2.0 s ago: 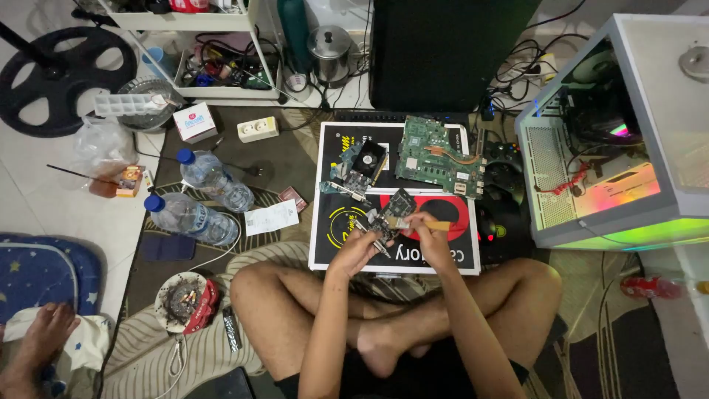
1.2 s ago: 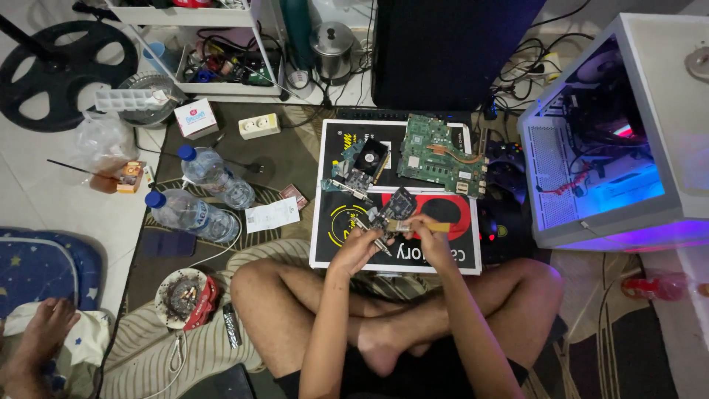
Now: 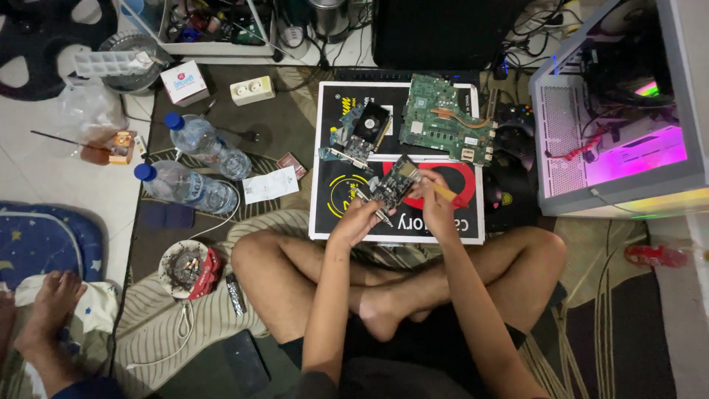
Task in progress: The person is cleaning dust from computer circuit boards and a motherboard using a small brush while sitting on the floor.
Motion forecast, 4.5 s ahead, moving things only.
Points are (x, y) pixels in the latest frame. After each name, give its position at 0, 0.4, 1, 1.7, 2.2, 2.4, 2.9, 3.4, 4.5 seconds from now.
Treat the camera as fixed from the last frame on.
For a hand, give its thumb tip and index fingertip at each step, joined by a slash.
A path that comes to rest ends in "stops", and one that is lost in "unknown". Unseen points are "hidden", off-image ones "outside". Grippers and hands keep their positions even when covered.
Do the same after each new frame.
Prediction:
small dark circuit board with metal bracket: (390, 187) (391, 185) (393, 183) (395, 186) (401, 183) (402, 180) (398, 181) (389, 188) (400, 173)
left hand: (382, 202)/(386, 197) (380, 203)/(383, 195) (383, 198)/(386, 193) (384, 197)/(385, 197) (389, 194)/(388, 193) (392, 190)/(392, 191) (392, 195)/(390, 191) (385, 203)/(388, 193) (386, 192)/(393, 186)
right hand: (426, 182)/(420, 174) (422, 186)/(410, 186) (420, 183)/(408, 187) (427, 181)/(416, 175) (424, 180)/(413, 177) (424, 178)/(413, 182) (437, 175)/(418, 186) (432, 180)/(414, 183) (424, 172)/(418, 166)

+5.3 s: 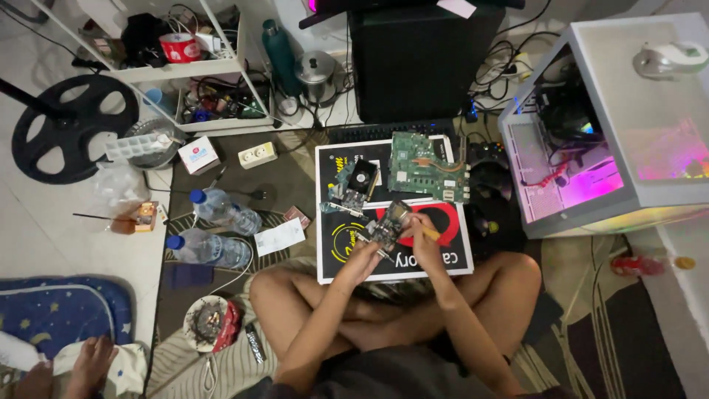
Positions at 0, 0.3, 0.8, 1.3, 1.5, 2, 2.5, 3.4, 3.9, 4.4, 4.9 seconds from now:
small dark circuit board with metal bracket: (389, 226) (387, 228) (386, 229) (386, 229) (384, 229) (384, 227) (383, 226) (386, 223) (385, 222) (371, 237) (378, 235)
small brush with yellow handle: (422, 228) (420, 230) (418, 232) (415, 235) (417, 233) (420, 225) (407, 234) (407, 239) (416, 243) (409, 238) (420, 230)
left hand: (386, 238)/(381, 238) (380, 239)/(381, 232) (378, 241)/(380, 233) (378, 251)/(378, 237) (382, 250)/(382, 237) (384, 253)/(382, 234) (386, 254)/(383, 231) (374, 243)/(375, 239) (375, 243)/(376, 235) (369, 245)/(369, 236) (368, 258)/(371, 221)
right hand: (415, 219)/(406, 218) (414, 223)/(406, 219) (415, 222)/(403, 234) (410, 227)/(399, 235) (405, 228)/(398, 231) (412, 218)/(405, 219) (397, 230)/(391, 229) (395, 235)/(388, 236) (404, 241)/(395, 240) (397, 237)/(389, 237) (410, 222)/(403, 224)

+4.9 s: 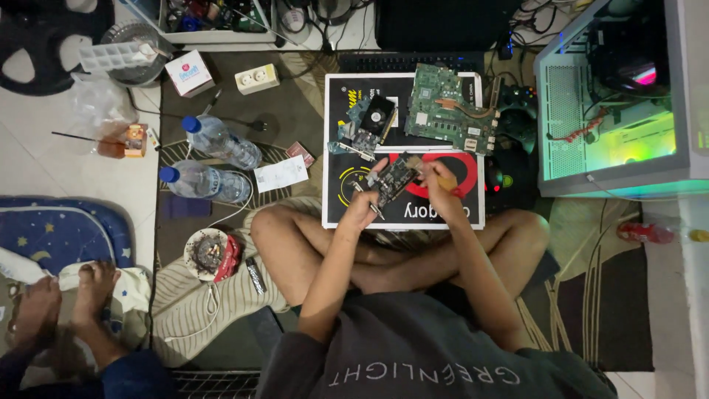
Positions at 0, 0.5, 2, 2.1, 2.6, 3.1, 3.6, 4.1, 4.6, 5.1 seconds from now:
small brush with yellow handle: (435, 176) (428, 188) (429, 186) (438, 180) (430, 182) (427, 178) (431, 175) (427, 189) (434, 183) (436, 183)
left hand: (379, 205)/(385, 164) (388, 204)/(390, 181) (385, 206)/(387, 189) (389, 203)/(392, 182) stops
right hand: (426, 168)/(418, 168) (417, 183)/(409, 184) (416, 182)/(410, 185) (427, 171)/(420, 172) (418, 178)/(413, 180) (414, 172)/(409, 173) (418, 167)/(414, 166) (411, 183)/(406, 187) (421, 177)/(415, 178) (426, 174)/(418, 175)

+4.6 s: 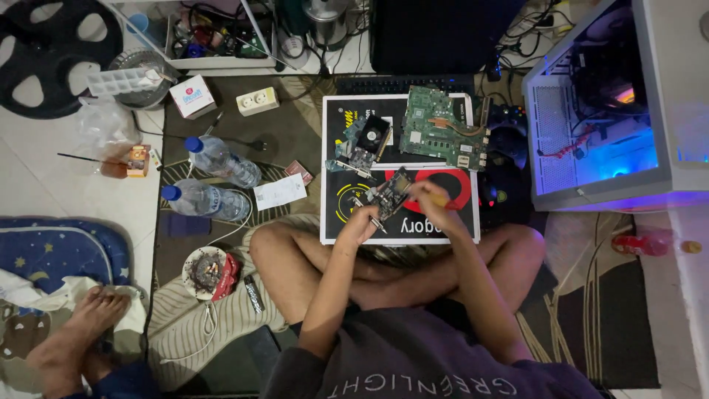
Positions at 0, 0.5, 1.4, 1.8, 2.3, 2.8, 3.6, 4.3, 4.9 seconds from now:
right hand: (416, 190)/(410, 190) (421, 187)/(412, 188) (419, 188)/(410, 186) (417, 193)/(408, 188) (417, 185)/(409, 186) (408, 200)/(402, 202) (411, 187)/(407, 187) (406, 195)/(400, 198) (403, 197)/(400, 201)

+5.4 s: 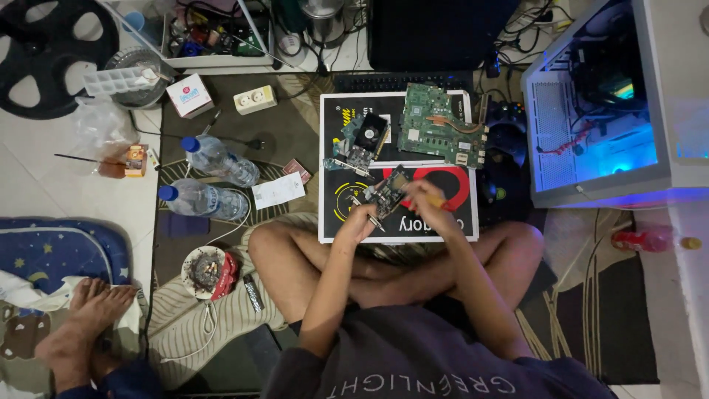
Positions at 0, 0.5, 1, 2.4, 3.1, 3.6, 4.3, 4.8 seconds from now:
right hand: (411, 190)/(405, 189) (419, 185)/(410, 186) (404, 199)/(399, 202) (417, 186)/(411, 186) (407, 194)/(401, 196) (417, 183)/(410, 184) (407, 195)/(402, 196) (420, 180)/(413, 180)

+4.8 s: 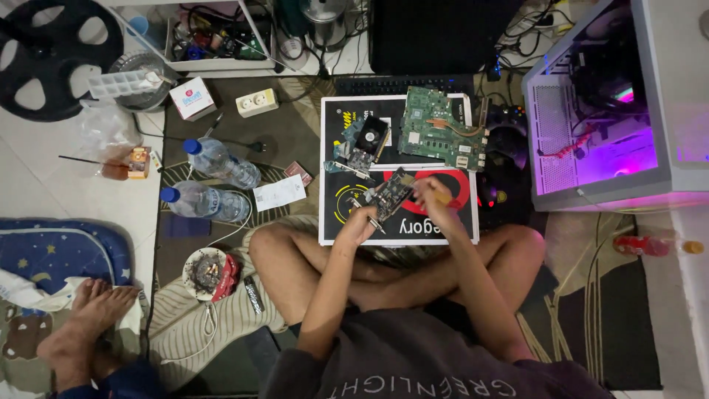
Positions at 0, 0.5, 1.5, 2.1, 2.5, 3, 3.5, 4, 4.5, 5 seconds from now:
small brush with yellow handle: (430, 192) (422, 198) (429, 189) (424, 190) (423, 194) (428, 194) (418, 202) (427, 195) (422, 196) (419, 199)
right hand: (421, 183)/(414, 184) (409, 194)/(404, 198) (419, 182)/(411, 182) (415, 184)/(408, 184) (412, 191)/(406, 191) (414, 190)/(408, 190) (405, 199)/(400, 200) (415, 187)/(409, 188) (408, 191)/(403, 193) (406, 194)/(400, 194)

